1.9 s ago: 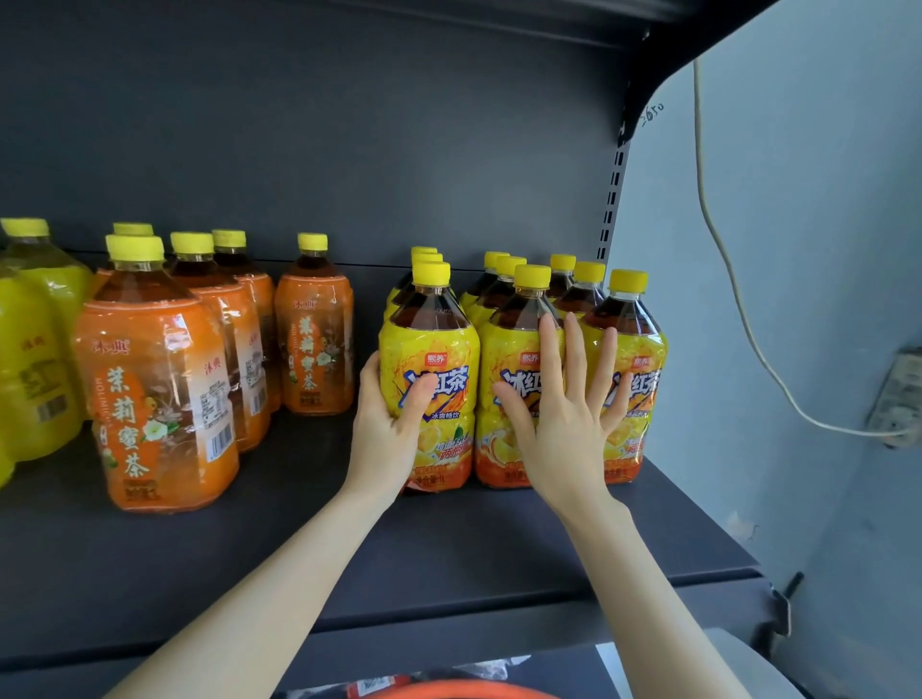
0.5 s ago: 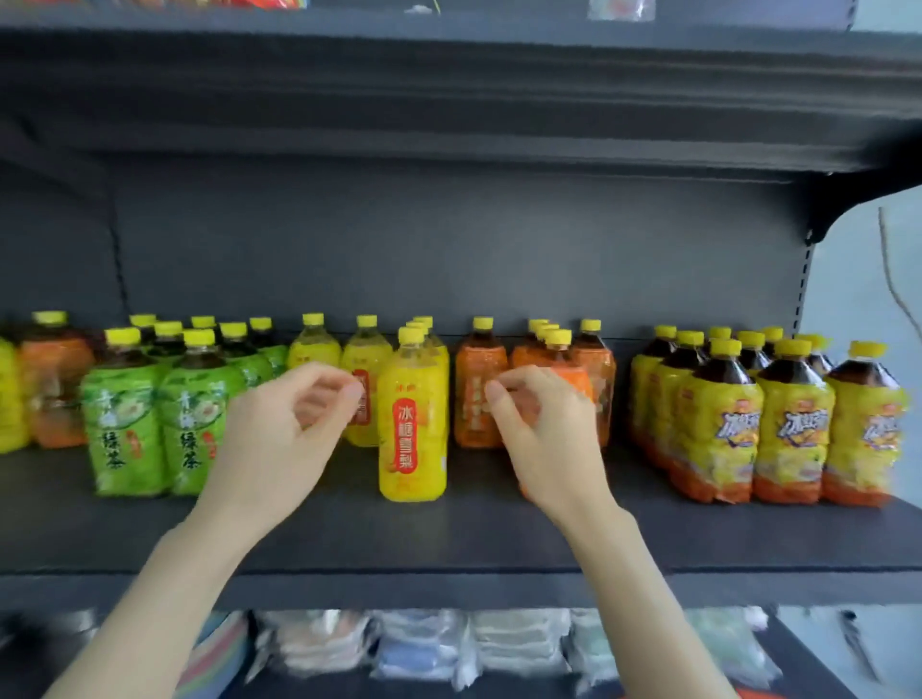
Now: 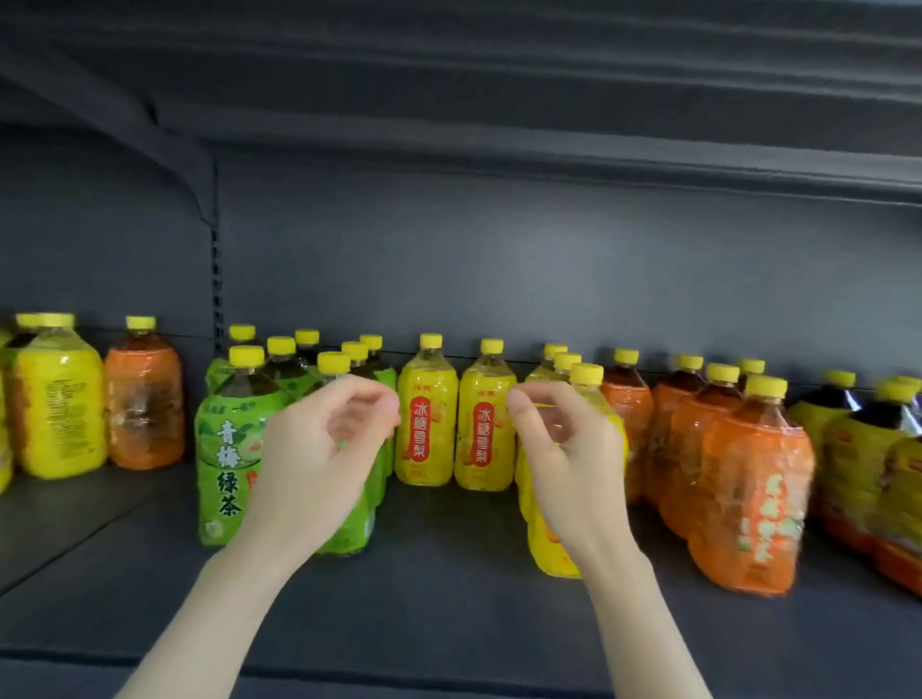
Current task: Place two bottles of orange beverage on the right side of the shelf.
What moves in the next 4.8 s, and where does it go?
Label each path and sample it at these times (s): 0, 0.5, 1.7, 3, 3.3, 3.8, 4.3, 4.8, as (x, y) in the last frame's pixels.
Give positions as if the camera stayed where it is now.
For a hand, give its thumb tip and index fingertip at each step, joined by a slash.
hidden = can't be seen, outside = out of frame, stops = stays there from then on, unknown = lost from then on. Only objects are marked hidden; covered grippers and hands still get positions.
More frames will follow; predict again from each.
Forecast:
orange jasmine tea bottle: (144, 399) (144, 399) (143, 404) (17, 439) (0, 440) outside outside outside
left hand: (399, 395)/(408, 395) (75, 330)/(81, 326) outside outside outside outside outside outside/(136, 665)
right hand: (514, 391)/(506, 396) (188, 338)/(185, 346) (100, 370)/(164, 349) outside/(5, 391) outside outside outside unknown

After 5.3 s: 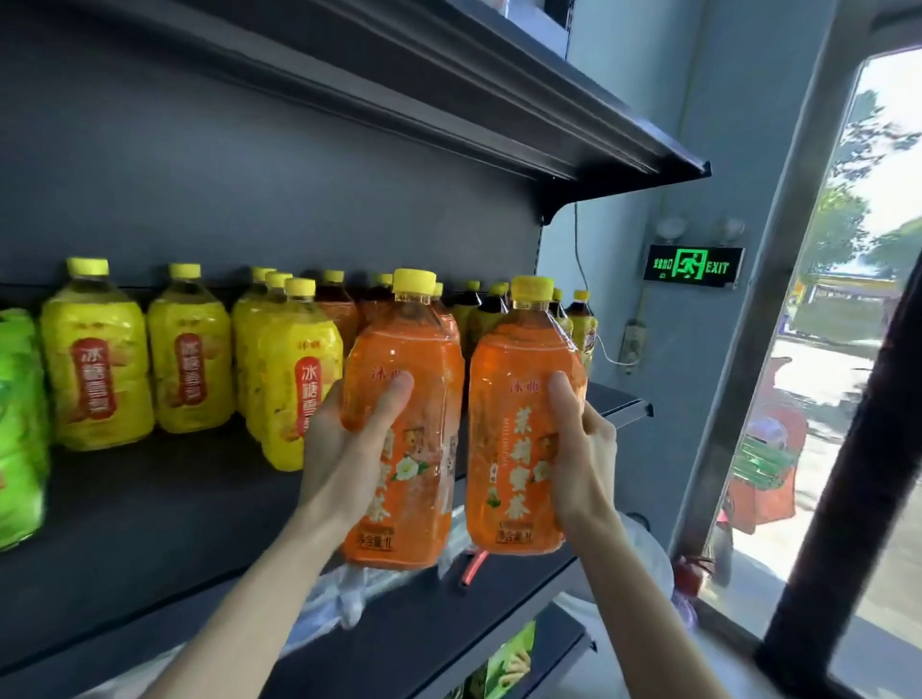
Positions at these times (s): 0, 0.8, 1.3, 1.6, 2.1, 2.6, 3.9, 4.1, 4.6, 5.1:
orange jasmine tea bottle: (523, 427) (575, 365) (564, 360) (562, 360) (565, 359) (564, 359) (479, 353) stops
orange jasmine tea bottle: (403, 429) (531, 367) (537, 360) (521, 358) (502, 353) (486, 343) hidden hidden (467, 308) (467, 308)
left hand: (408, 375)/(405, 366) (540, 346)/(498, 339) (537, 367)/(513, 316) (521, 374)/(503, 318) (499, 368)/(492, 311) (488, 340)/(485, 304) (477, 345)/(465, 303) (475, 344)/(463, 304) (487, 342)/(414, 309) (473, 335)/(418, 307)
right hand: (549, 376)/(520, 404) (594, 339)/(563, 358) (580, 338)/(555, 355) (580, 339)/(550, 351) (578, 341)/(563, 343) (576, 340)/(560, 345) (481, 375)/(477, 338) (480, 375)/(475, 339) (492, 323)/(466, 320) (489, 327)/(459, 330)

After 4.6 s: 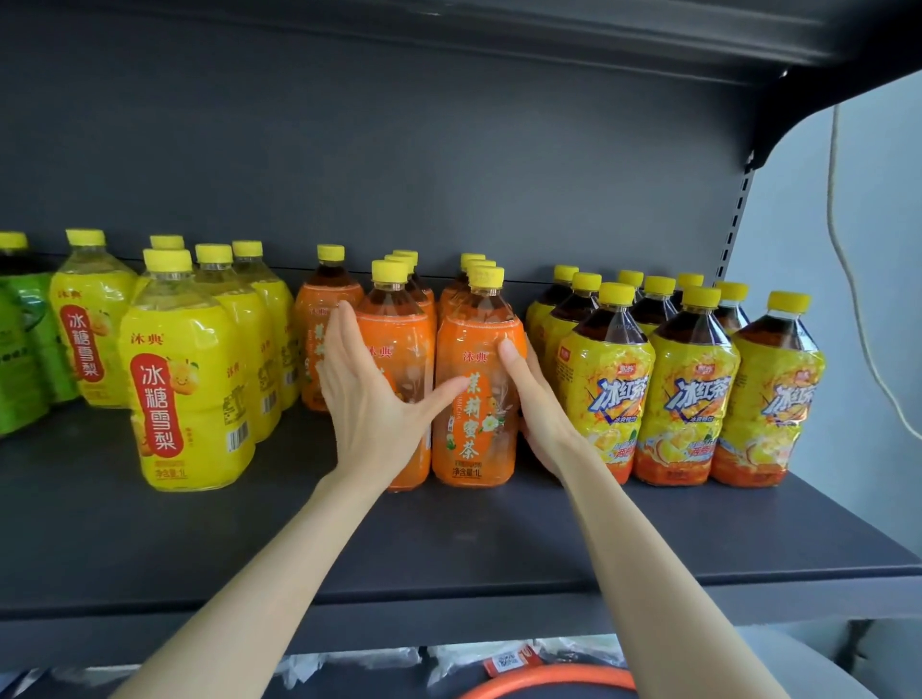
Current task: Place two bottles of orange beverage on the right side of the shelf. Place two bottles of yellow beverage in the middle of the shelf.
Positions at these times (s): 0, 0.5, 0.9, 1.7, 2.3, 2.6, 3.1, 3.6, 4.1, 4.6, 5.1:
left hand: (465, 371)/(349, 301) (448, 356)/(360, 299) (413, 354)/(371, 336) (415, 356)/(371, 334) (376, 391)/(353, 378) (105, 310)/(115, 305) outside outside outside outside outside
right hand: (490, 339)/(508, 327) (498, 344)/(485, 342) (484, 369)/(497, 344) (474, 373)/(502, 348) (488, 395)/(497, 365) (309, 313)/(320, 300) outside outside outside outside outside

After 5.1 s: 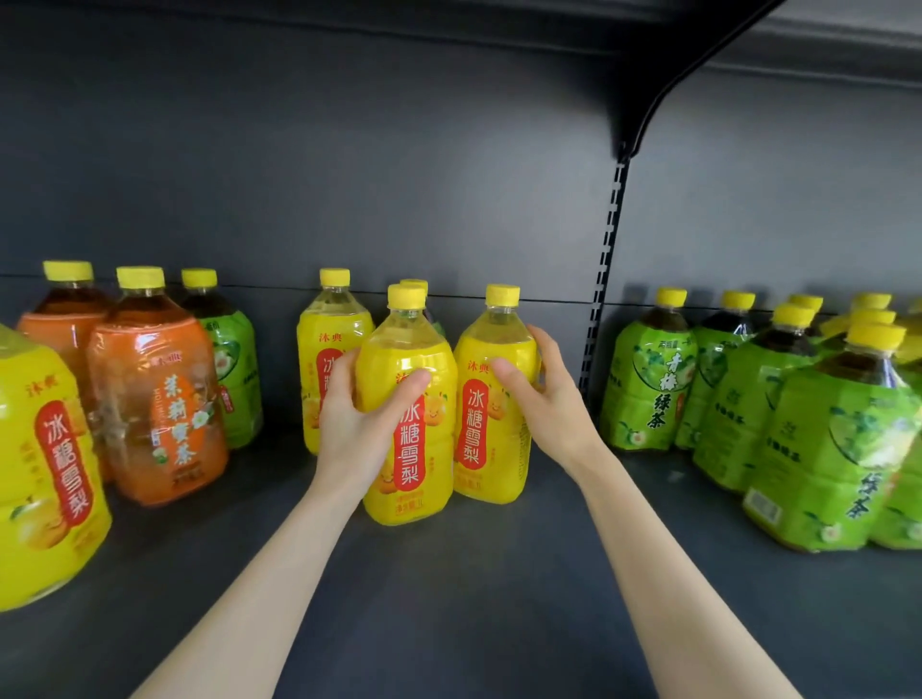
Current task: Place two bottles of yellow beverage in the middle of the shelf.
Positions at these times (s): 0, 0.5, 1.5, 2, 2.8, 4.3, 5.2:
yellow pear drink bottle: (406, 412) (409, 439) outside outside outside outside outside
yellow pear drink bottle: (494, 404) (522, 440) outside outside outside outside outside
left hand: (424, 372)/(379, 337) (413, 399)/(397, 375) outside outside outside outside outside
right hand: (486, 354)/(516, 323) (543, 397)/(530, 402) outside outside outside outside outside

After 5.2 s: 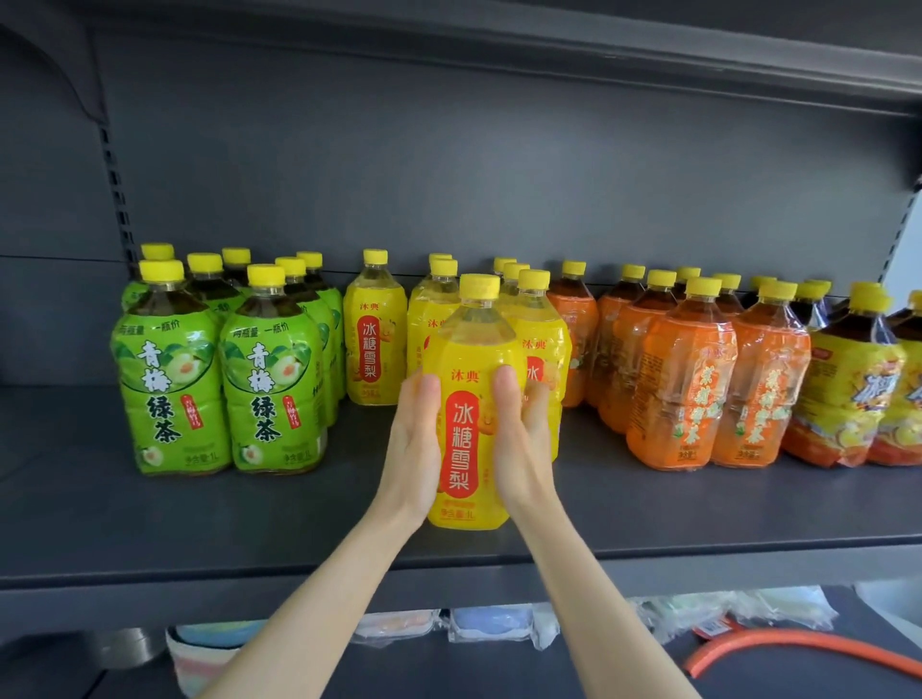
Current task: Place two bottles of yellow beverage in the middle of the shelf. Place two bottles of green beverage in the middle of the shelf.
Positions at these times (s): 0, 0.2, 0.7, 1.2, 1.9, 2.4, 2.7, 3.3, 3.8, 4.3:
yellow pear drink bottle: (471, 412) (460, 406) (440, 383) (446, 377) (448, 376) (440, 364) (440, 364) hidden hidden hidden
yellow pear drink bottle: (540, 353) (540, 353) (524, 377) (527, 379) (524, 379) (530, 377) (530, 377) (530, 377) hidden hidden
left hand: (436, 373)/(453, 358) (448, 379)/(434, 351) (449, 357)/(413, 336) (451, 355)/(429, 334) (454, 355)/(434, 343) (393, 341)/(388, 341) (37, 320)/(54, 333) outside outside outside
right hand: (500, 359)/(500, 362) (482, 361)/(482, 373) (508, 354)/(554, 329) (515, 357)/(544, 336) (510, 349)/(555, 335) (494, 348)/(501, 338) (223, 323)/(242, 319) outside outside outside

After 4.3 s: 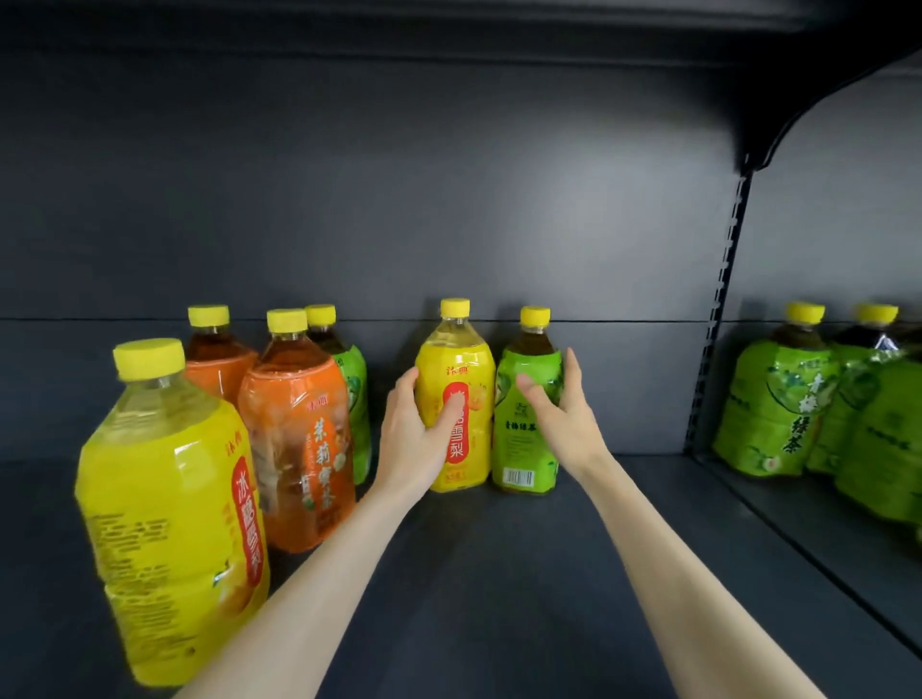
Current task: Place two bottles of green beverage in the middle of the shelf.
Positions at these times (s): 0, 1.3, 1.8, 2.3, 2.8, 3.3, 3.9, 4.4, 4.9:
green plum tea bottle: (527, 408) (507, 439) (535, 441) (542, 438) (541, 438) (538, 452) (586, 489) outside outside
green plum tea bottle: (346, 396) (346, 396) (346, 396) (346, 396) (346, 404) (381, 465) (456, 496) outside outside
orange jasmine tea bottle: (297, 440) (305, 445) (400, 439) (428, 443) stops
left hand: (458, 390)/(421, 361) (347, 384)/(257, 344) (440, 382)/(373, 342) (374, 363)/(311, 347) (391, 374)/(315, 361) (396, 393)/(330, 398) (490, 452)/(439, 429) outside outside
right hand: (511, 373)/(562, 345) (476, 409)/(525, 374) (511, 396)/(552, 383) (510, 399)/(565, 376) (509, 398)/(563, 375) (503, 418)/(556, 382) (572, 436)/(601, 424) outside outside

